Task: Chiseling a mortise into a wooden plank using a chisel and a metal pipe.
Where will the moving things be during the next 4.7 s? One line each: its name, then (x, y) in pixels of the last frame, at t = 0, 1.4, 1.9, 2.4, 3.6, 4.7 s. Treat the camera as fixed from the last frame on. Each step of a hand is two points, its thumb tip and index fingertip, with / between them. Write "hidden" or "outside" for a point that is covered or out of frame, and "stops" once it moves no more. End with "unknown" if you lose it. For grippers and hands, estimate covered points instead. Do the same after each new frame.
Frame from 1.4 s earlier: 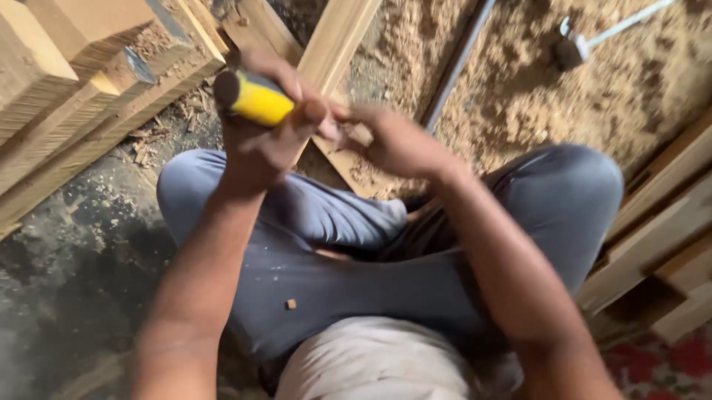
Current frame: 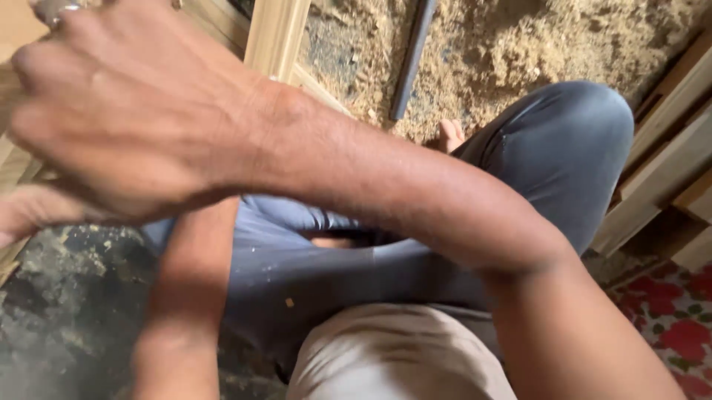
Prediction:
yellow-handled chisel: hidden (247, 94) (243, 95) (239, 96) (249, 117) hidden
left hand: (294, 83)/(285, 71) (270, 81)/(252, 73) (264, 93)/(258, 65) (260, 91)/(231, 77) (282, 107)/(257, 112) (244, 118)/(239, 100)
right hand: (93, 179)/(170, 111) (225, 64)/(218, 37) (130, 144)/(190, 101) (269, 36)/(280, 31) (276, 89)/(277, 71) (168, 241)/(155, 222)

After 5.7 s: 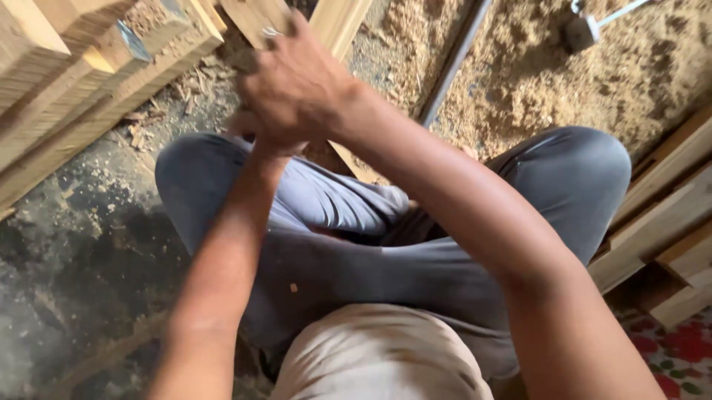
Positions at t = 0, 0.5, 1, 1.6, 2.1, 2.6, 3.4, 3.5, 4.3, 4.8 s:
yellow-handled chisel: hidden (277, 60) outside (407, 24) outside outside stops
notched wooden plank: (339, 22) (339, 22) outside outside outside outside outside outside outside outside
left hand: (276, 83)/(307, 62) (275, 62)/(281, 53) (316, 83)/(309, 79) (324, 79)/(320, 71) (278, 71)/(233, 15) outside (511, 143)/(509, 112) (413, 93)/(409, 68) (392, 116)/(386, 112) (359, 50)/(355, 43)
right hand: (214, 134)/(262, 100) (281, 92)/(282, 33) (396, 26)/(400, 18) (412, 49)/(439, 17) outside (377, 32)/outside outside outside unknown

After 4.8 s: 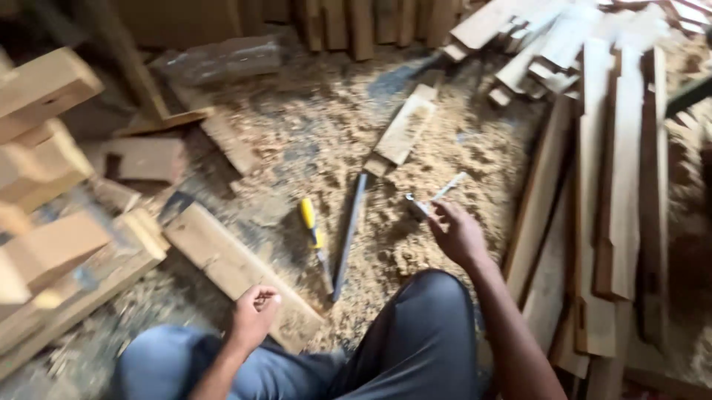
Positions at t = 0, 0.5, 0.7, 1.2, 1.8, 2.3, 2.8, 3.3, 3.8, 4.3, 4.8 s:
wooden plank with mortise slots: hidden hidden (319, 3) outside (335, 9) (260, 301) (329, 317) (339, 316) (323, 269) (337, 270) (328, 266)
marking gauge with metal rod: (432, 200) (432, 200) (432, 200) (432, 200) (432, 200) (432, 200) (432, 200) (432, 200) (426, 179) (405, 169) (329, 181)
left hand: (280, 293)/(277, 289) (374, 60)/(354, 42) (382, 21)/outside (336, 9)/outside (351, 84)/(342, 83) outside/(228, 385) (304, 398)/(326, 385) (341, 306)/(362, 306) (346, 281)/(358, 288) (353, 277)/(356, 282) (352, 274)/(352, 281)
right hand: (430, 220)/(434, 201) (422, 194)/(435, 171) (423, 197)/(435, 176) (421, 202)/(434, 184) (417, 209)/(429, 188) (425, 228)/(430, 216) (366, 333)/(374, 288) (405, 288)/(419, 283) (406, 192)/(411, 184) (396, 178)/(395, 159) (303, 192)/(309, 188)

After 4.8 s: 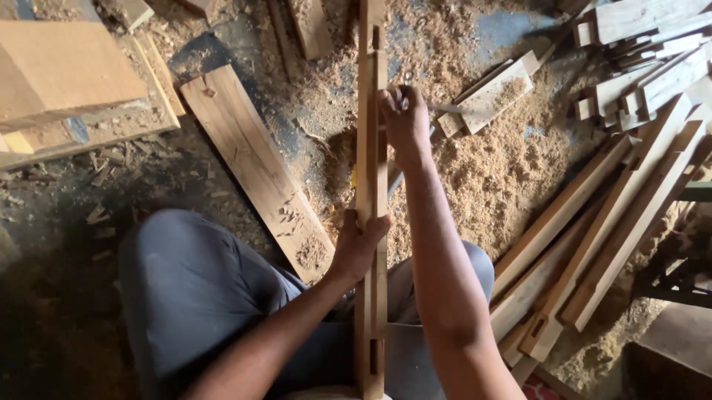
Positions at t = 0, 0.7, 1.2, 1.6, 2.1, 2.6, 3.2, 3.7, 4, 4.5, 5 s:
wooden plank with mortise slots: (372, 194) (367, 176) (368, 183) (364, 185) (373, 196) (375, 195) (313, 187) (313, 187) (313, 187) (270, 152) (221, 127)
marking gauge with metal rod: (417, 104) (405, 96) (404, 96) (426, 226) (427, 224) (432, 226) (446, 213) (482, 242) (553, 324) (531, 303) (531, 303)
left hand: (385, 217)/(371, 218) (386, 214)/(370, 216) (384, 215)/(372, 217) (359, 207)/(366, 207) (348, 207)/(370, 218) (357, 217)/(372, 221) (258, 135)/(214, 106) (347, 294)/(360, 287) (262, 253)/(273, 249) (211, 179)/(195, 138) (107, 159)/(86, 147)
right hand: (387, 95)/(393, 95) (370, 91)/(383, 91) (371, 90)/(380, 93) (403, 216)/(409, 207) (377, 235)/(399, 227) (384, 229)/(400, 223) (422, 208)/(430, 197) (476, 238)/(475, 222) (524, 302)/(524, 293) (498, 325)/(507, 315) (492, 322)/(500, 304)

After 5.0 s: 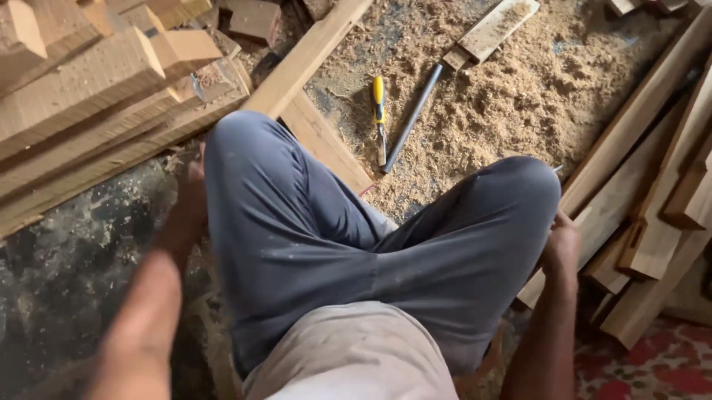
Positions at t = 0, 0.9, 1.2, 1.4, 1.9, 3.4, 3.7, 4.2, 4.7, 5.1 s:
yellow-handled chisel: (380, 120) (380, 120) (380, 120) (380, 120) (382, 129) (304, 124) stops
wooden plank with mortise slots: (278, 87) (269, 167) stops
dark metal pipe: (412, 118) (412, 118) (412, 118) (412, 118) (412, 118) (414, 103) (406, 90) (394, 93) (388, 102) (407, 88)
left hand: (222, 159)/(211, 154) (205, 176)/(189, 163) (203, 213)/(186, 207) (198, 226)/(184, 223) (184, 232)/(179, 234) (330, 118)/(312, 123) (330, 120)/(314, 125) (327, 126)/(309, 124) (326, 121)/(313, 126) (324, 121)/(312, 128)
right hand: (534, 224)/(539, 209) (556, 219)/(558, 215) (548, 176)/(551, 167) (495, 124)/(496, 113) (385, 142)/(388, 145) (408, 107)/(404, 112) (388, 129)/(391, 124) (381, 152)/(387, 137) (376, 158)/(383, 144) (385, 143)/(390, 126)

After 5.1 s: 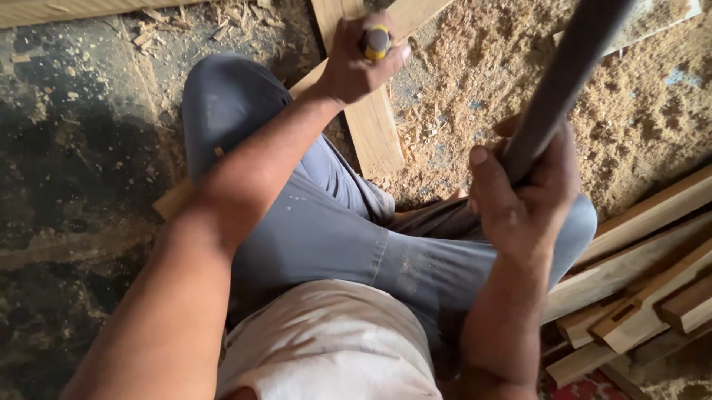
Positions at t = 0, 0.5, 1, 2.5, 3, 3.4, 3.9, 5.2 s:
yellow-handled chisel: (376, 44) (374, 53) (388, 45) (376, 65) (375, 60) (379, 62) (390, 60) (377, 54)
dark metal pipe: (562, 83) (408, 70) outside (388, 57) (710, 183) (432, 71) (704, 179) (475, 79)
left hand: (407, 49)/(386, 51) (403, 57)/(391, 62) (412, 56)/(393, 61) (405, 66)/(386, 73) (407, 62)/(388, 65) (408, 63)/(395, 69) (415, 66)/(397, 68) (392, 57)/(384, 37)
right hand: (482, 146)/(505, 129) (446, 159)/(454, 154) (568, 119)/(581, 99) (455, 149)/(468, 132) (588, 185)/(617, 164) (477, 156)/(495, 134) (587, 160)/(605, 135) (464, 185)/(476, 181)

